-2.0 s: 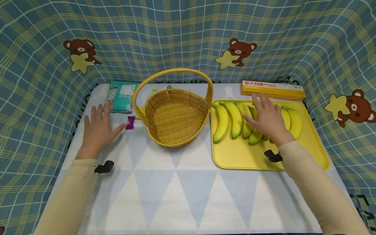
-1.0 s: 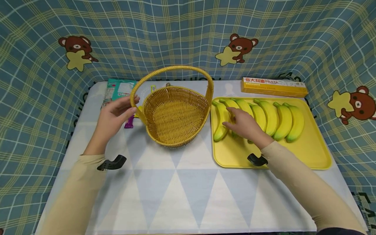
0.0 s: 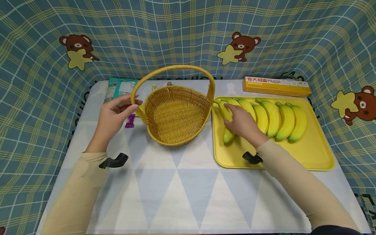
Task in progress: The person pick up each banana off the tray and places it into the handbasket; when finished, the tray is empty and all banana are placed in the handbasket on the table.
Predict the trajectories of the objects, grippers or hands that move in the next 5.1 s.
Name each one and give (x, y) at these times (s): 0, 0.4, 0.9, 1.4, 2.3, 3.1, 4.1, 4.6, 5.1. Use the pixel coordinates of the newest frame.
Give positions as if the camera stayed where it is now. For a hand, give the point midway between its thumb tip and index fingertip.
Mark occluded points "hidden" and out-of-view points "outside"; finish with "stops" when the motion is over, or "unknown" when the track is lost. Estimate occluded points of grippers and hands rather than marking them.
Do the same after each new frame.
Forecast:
yellow banana: (227, 119) (236, 120) (214, 117) (182, 110) (169, 120) stops
yellow banana: (235, 104) (235, 104) (235, 104) (235, 104) (235, 104) (235, 104) (231, 114) (237, 117) (206, 111)
right hand: (224, 112) (231, 114) (207, 110) (175, 103) (163, 114) (216, 112) (230, 112) (234, 115) (202, 108)

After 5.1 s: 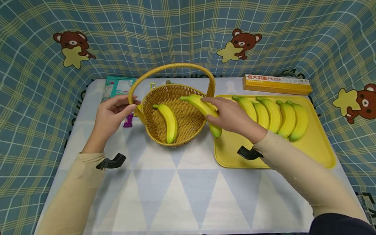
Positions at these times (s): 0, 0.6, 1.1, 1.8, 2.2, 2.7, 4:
yellow banana: (207, 112) (183, 109) (179, 115) stops
yellow banana: (250, 111) (250, 111) (250, 111) (250, 111) (249, 113) (243, 117) (200, 109)
right hand: (202, 107) (178, 107) (174, 112) (209, 111) (242, 108) (239, 111) (193, 103)

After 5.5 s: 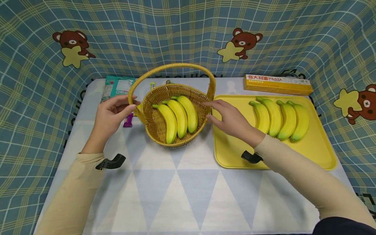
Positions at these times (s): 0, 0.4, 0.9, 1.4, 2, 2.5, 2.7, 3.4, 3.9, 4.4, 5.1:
yellow banana: (263, 118) (263, 118) (257, 120) (254, 121) (234, 120) (190, 108) (179, 110) (167, 118) stops
right hand: (204, 110) (244, 112) (255, 118) (251, 117) (229, 117) (185, 106) (173, 108) (159, 115) (184, 111) (237, 110) (266, 111)

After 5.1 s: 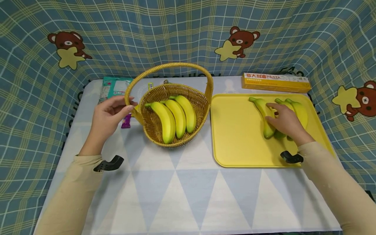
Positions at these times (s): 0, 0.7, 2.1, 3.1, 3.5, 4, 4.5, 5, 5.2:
yellow banana: (267, 116) (262, 117) (185, 108) (177, 115) stops
yellow banana: (286, 106) (286, 106) (286, 106) (286, 106) (286, 106) (286, 106) (276, 120) (272, 119) (271, 118)
right hand: (265, 110) (257, 112) (178, 102) (183, 106) (217, 107) (269, 107) (274, 116) (270, 114) (268, 113)

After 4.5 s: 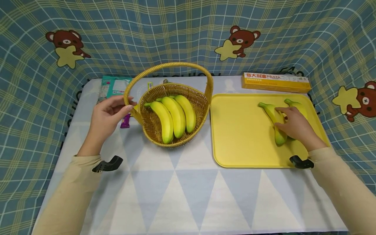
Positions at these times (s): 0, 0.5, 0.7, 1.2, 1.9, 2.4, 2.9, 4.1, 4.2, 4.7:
yellow banana: (278, 121) (274, 120) (273, 118) (262, 117) (217, 115) (190, 104) (185, 109) stops
yellow banana: (300, 109) (300, 109) (300, 109) (300, 109) (300, 109) (300, 109) (300, 109) (300, 109) (300, 109) (300, 118)
right hand: (275, 116) (270, 114) (269, 113) (257, 114) (213, 110) (186, 99) (180, 103) (257, 110) (266, 110) (299, 110)

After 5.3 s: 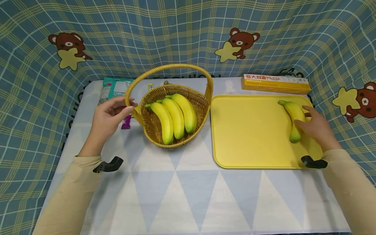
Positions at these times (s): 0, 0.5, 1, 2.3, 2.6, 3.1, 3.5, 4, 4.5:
yellow banana: (297, 118) (291, 116) (276, 113) (174, 113) (164, 117) (158, 128) stops
right hand: (299, 111) (290, 108) (273, 108) (168, 112) (153, 114) (153, 126) (151, 128) (150, 130) unknown

